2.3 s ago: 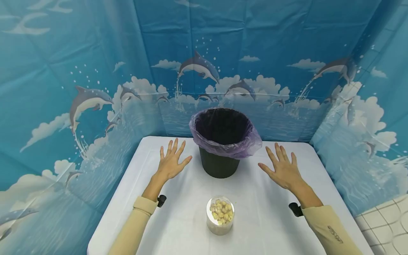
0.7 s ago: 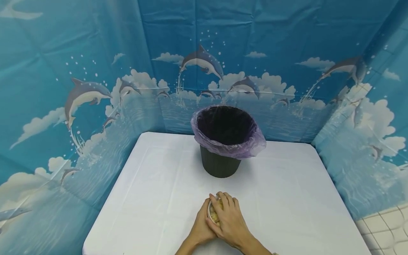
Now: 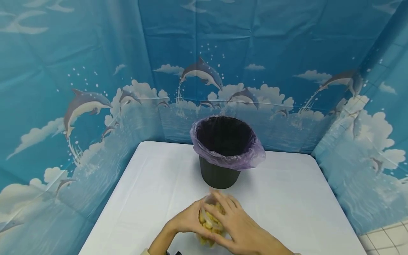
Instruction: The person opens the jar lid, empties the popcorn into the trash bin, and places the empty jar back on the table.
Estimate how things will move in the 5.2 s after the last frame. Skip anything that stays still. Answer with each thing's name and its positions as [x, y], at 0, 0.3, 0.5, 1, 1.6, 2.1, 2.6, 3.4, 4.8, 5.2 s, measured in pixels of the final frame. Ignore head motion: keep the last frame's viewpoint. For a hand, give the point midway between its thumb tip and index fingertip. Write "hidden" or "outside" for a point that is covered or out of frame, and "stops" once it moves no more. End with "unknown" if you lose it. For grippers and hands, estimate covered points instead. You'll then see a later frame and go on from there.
clear plastic jar: [210, 227] [216, 205] [213, 221] [218, 200] [207, 225] [215, 201] [209, 222] [203, 221] [190, 228] [186, 229]
clear round jar lid: [214, 215] [220, 197] [218, 207] [225, 192] [213, 215] [219, 194] [216, 212] [271, 205] [277, 209] [277, 209]
yellow popcorn: [210, 224] [216, 200] [213, 215] [218, 197] [208, 223] [216, 197] [210, 221] [205, 218] [192, 223] [187, 224]
left hand: [227, 217] [227, 204] [230, 214] [232, 199] [223, 216] [226, 203] [223, 218] [213, 218] [201, 222] [195, 223]
right hand: [209, 218] [215, 192] [212, 205] [220, 190] [210, 218] [214, 189] [212, 217] [264, 199] [270, 131] [247, 128]

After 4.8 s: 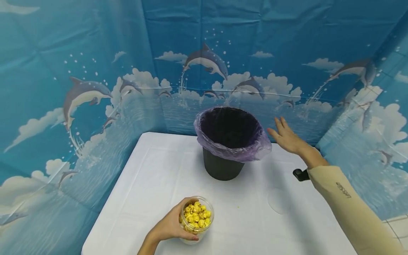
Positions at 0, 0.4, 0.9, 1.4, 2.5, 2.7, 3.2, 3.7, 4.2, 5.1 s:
clear plastic jar: [195, 221] [191, 221] [181, 168] [191, 113] [205, 101] [206, 101] [209, 99] [212, 98] stops
yellow popcorn: [196, 216] [192, 217] [182, 166] [191, 113] [209, 110] [212, 115] [211, 108] [213, 107] [224, 124] hidden
left hand: [205, 215] [200, 216] [191, 165] [198, 112] [216, 105] [217, 103] [220, 98] [223, 96] [226, 100] [229, 98]
right hand: [277, 124] [253, 120] stops

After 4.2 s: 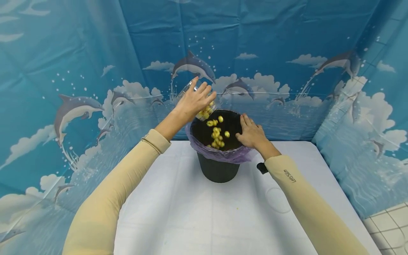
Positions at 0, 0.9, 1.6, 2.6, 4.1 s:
clear plastic jar: [200, 101] [199, 99] [205, 99] [204, 105] [196, 193]
left hand: [212, 102] [214, 101] [222, 101] [217, 110] [204, 191]

